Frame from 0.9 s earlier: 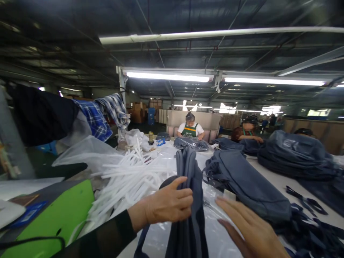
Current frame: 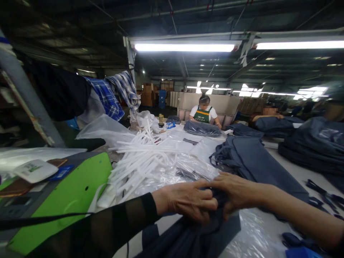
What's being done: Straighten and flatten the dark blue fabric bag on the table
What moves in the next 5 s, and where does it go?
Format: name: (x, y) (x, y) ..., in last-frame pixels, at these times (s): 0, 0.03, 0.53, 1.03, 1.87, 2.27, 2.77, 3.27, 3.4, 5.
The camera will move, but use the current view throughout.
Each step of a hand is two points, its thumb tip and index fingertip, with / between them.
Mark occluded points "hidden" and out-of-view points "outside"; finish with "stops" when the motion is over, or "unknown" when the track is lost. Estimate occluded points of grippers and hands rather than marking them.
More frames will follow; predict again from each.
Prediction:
dark blue fabric bag: (193, 231) (192, 235) (168, 253) (169, 252) (173, 257) (177, 255) (182, 254) outside (188, 229) (166, 234)
left hand: (205, 210)/(200, 216) (204, 213)/(199, 219) (168, 221)/(160, 219) unknown
right hand: (227, 219)/(204, 190) (226, 221)/(205, 195) (210, 211)/(207, 208) (204, 206)/(203, 202) (206, 206)/(205, 203) (206, 207)/(205, 204) (212, 215)/(209, 213) (217, 239)/(221, 238) (224, 240)/(218, 233) (207, 217)/(204, 215)

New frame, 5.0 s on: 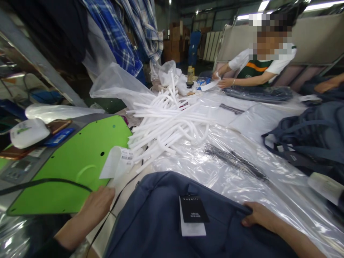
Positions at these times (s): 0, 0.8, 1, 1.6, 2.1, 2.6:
dark blue fabric bag: (185, 224) (203, 199) (201, 199) stops
left hand: (106, 197)/(114, 198) (206, 196)/(199, 185) (207, 197)/(198, 186) (205, 181)/(201, 173) (215, 186)/(210, 173) (211, 161)/(210, 164)
right hand: (248, 221)/(241, 213) (219, 188)/(220, 183) (215, 185)/(217, 186) (226, 169)/(228, 177) (233, 166)/(234, 174) (220, 177)/(228, 162)

